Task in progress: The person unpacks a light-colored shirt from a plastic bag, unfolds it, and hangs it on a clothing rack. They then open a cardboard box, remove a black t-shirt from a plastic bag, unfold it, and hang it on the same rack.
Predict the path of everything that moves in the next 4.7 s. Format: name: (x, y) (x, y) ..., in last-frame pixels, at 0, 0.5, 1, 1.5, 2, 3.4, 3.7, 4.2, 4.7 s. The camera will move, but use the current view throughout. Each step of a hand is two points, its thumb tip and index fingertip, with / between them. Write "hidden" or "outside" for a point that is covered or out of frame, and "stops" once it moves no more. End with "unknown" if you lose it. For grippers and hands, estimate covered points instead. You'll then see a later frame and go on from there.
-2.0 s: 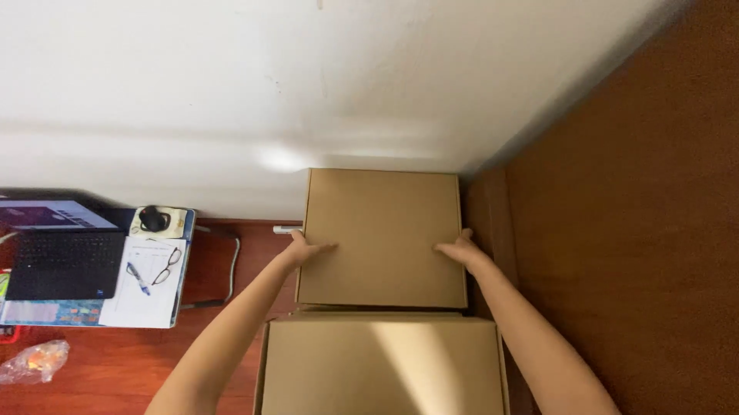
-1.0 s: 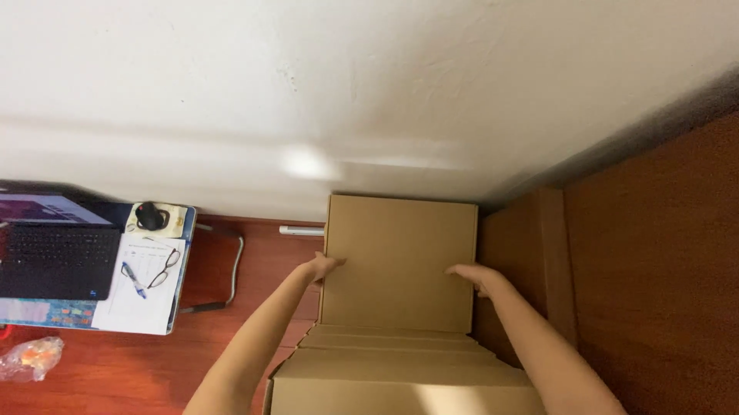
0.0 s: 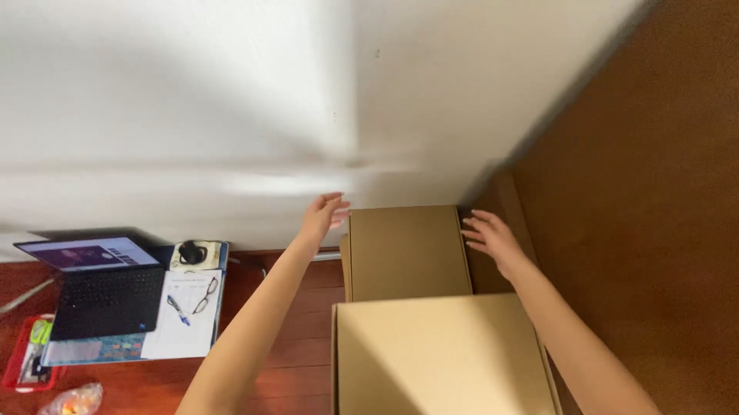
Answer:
left hand: (340, 197)/(340, 196) (341, 330)/(357, 308) outside outside outside outside outside outside outside
right hand: (472, 218)/(475, 213) outside outside outside outside outside outside outside outside

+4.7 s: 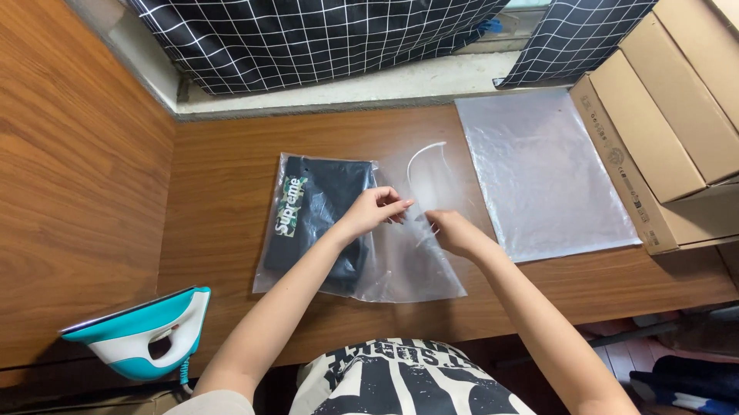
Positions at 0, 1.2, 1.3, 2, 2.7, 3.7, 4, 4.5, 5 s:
clear plastic bag: (364, 236) (370, 230) (371, 234) (345, 227) (332, 227) (346, 227) (343, 233) (373, 220) (554, 167)
black t-shirt with logo: (320, 224) (327, 232) (341, 234) (520, 245) stops
left hand: (412, 203)/(405, 207) (281, 214)/(282, 219) (278, 213)/(279, 221) (255, 209)/(229, 200) (335, 242)/(326, 217) (332, 197)/(318, 174) (285, 208)/(261, 191) (303, 194)/(280, 179) (407, 201)/(413, 190)
right hand: (427, 239)/(421, 228) (336, 214)/(347, 212) (342, 201)/(352, 200) (526, 237)/(552, 237) (388, 233)/(386, 212) (406, 235)/(405, 215) (420, 217)/(447, 202) (458, 190)/(454, 194) (609, 229)/(607, 229)

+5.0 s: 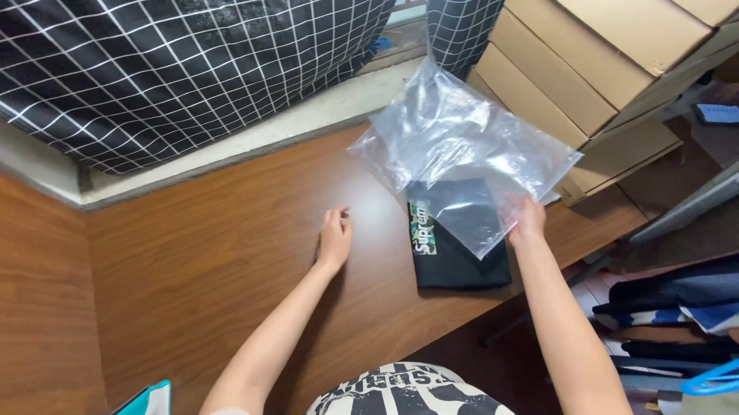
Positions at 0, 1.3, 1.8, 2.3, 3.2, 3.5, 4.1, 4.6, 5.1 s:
clear plastic bag: (462, 152) (473, 177) (459, 160) (459, 158) stops
black t-shirt with logo: (460, 239) (319, 230) (318, 229) (320, 229) (297, 233) (283, 263) (300, 255) (308, 253) (315, 261)
left hand: (346, 220)/(349, 208) (288, 233)/(278, 237) (290, 232)/(280, 234) (288, 234)/(278, 237) (274, 268)/(273, 262) (204, 296)/(231, 286) (237, 270)/(250, 281) (278, 292)/(257, 289) (288, 290)/(265, 280)
right hand: (524, 191)/(524, 192) (511, 239)/(513, 237) (495, 207)/(505, 216) (463, 217)/(472, 201) (288, 281)/(284, 268) (303, 260)/(297, 254) (276, 289)/(262, 277) (309, 248)/(318, 246) (333, 228)/(339, 231)

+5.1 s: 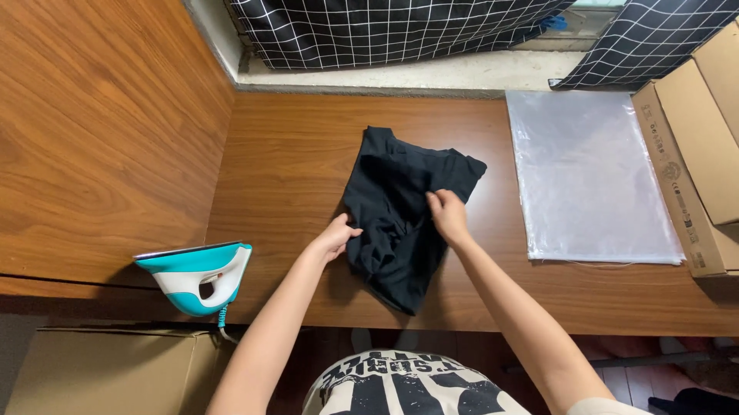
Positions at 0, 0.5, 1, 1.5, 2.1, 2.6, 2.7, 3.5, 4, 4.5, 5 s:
black t-shirt with logo: (404, 216) (443, 208) (441, 214) (415, 210) (422, 204) (417, 218) (416, 221) (429, 228) (432, 331) outside outside
left hand: (369, 230)/(350, 213) (382, 216)/(381, 195) (363, 186)/(364, 174) (334, 186)/(338, 163) (372, 199)/(384, 184) (395, 156)/(404, 131) (397, 153)/(402, 139) (425, 178)/(440, 163) (442, 271)/(476, 251) outside outside
right hand: (428, 193)/(431, 200) (533, 230)/(555, 225) (436, 249)/(452, 245) (472, 214)/(481, 208) (455, 208)/(440, 203) (435, 163)/(429, 142) (430, 165)/(422, 138) (431, 179)/(427, 178) (509, 347)/(550, 314) outside outside

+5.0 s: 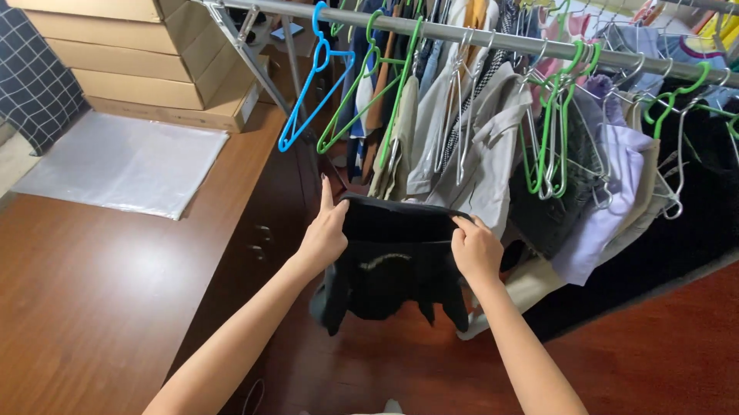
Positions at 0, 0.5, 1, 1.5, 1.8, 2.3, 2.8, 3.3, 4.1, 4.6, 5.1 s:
black t-shirt with logo: (393, 263) (423, 251) (364, 238) (370, 249) (373, 253) (368, 258) (373, 268) (390, 275) (401, 265) (390, 265) (384, 281)
silver wire hanger: (464, 115) (464, 115) (464, 115) (451, 113) (462, 109) (478, 126) (494, 201) (528, 216) (448, 210) (432, 221) (429, 236)
left hand: (330, 237)/(348, 203) (377, 201)/(385, 167) (366, 195)/(373, 160) (359, 201)/(365, 166) (359, 200)/(367, 166) (365, 209)/(375, 177) (375, 211)/(387, 182) (389, 217)/(410, 190) (349, 176)/(376, 171) (326, 195)/(355, 190) (375, 224)/(388, 237)
right hand: (462, 231)/(452, 219) (495, 153)/(489, 152) (475, 129)/(478, 120) (450, 126)/(452, 128) (472, 118)/(467, 123) (486, 143)/(479, 147) (480, 233)/(481, 240) (561, 237)/(538, 249) (476, 225)/(477, 244) (460, 231)/(463, 247) (416, 224)/(423, 237)

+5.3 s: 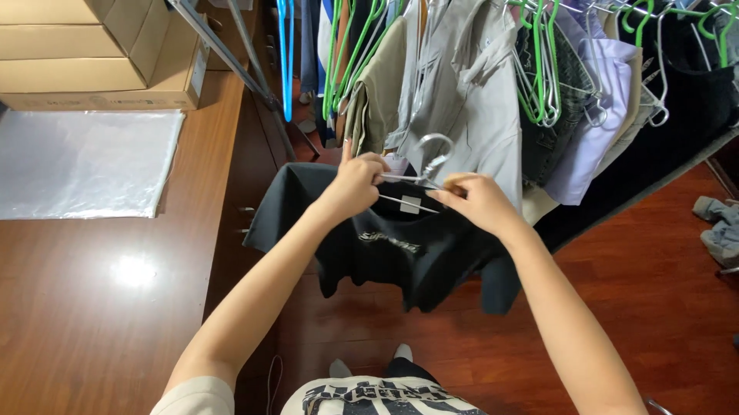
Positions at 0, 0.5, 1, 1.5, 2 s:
black t-shirt with logo: (393, 246) (419, 256) (462, 197) (460, 110) (438, 136)
silver wire hanger: (418, 188) (456, 183) (472, 103) (487, 13) (464, 34)
left hand: (378, 183)/(376, 186) (410, 174)/(422, 153) (422, 82)/(424, 65) (430, 41)/(434, 26) (419, 40)/(426, 26)
right hand: (435, 196)/(446, 199) (479, 206)/(472, 211) (478, 108)/(470, 107) (492, 10)/(481, 6) (462, 41)/(453, 34)

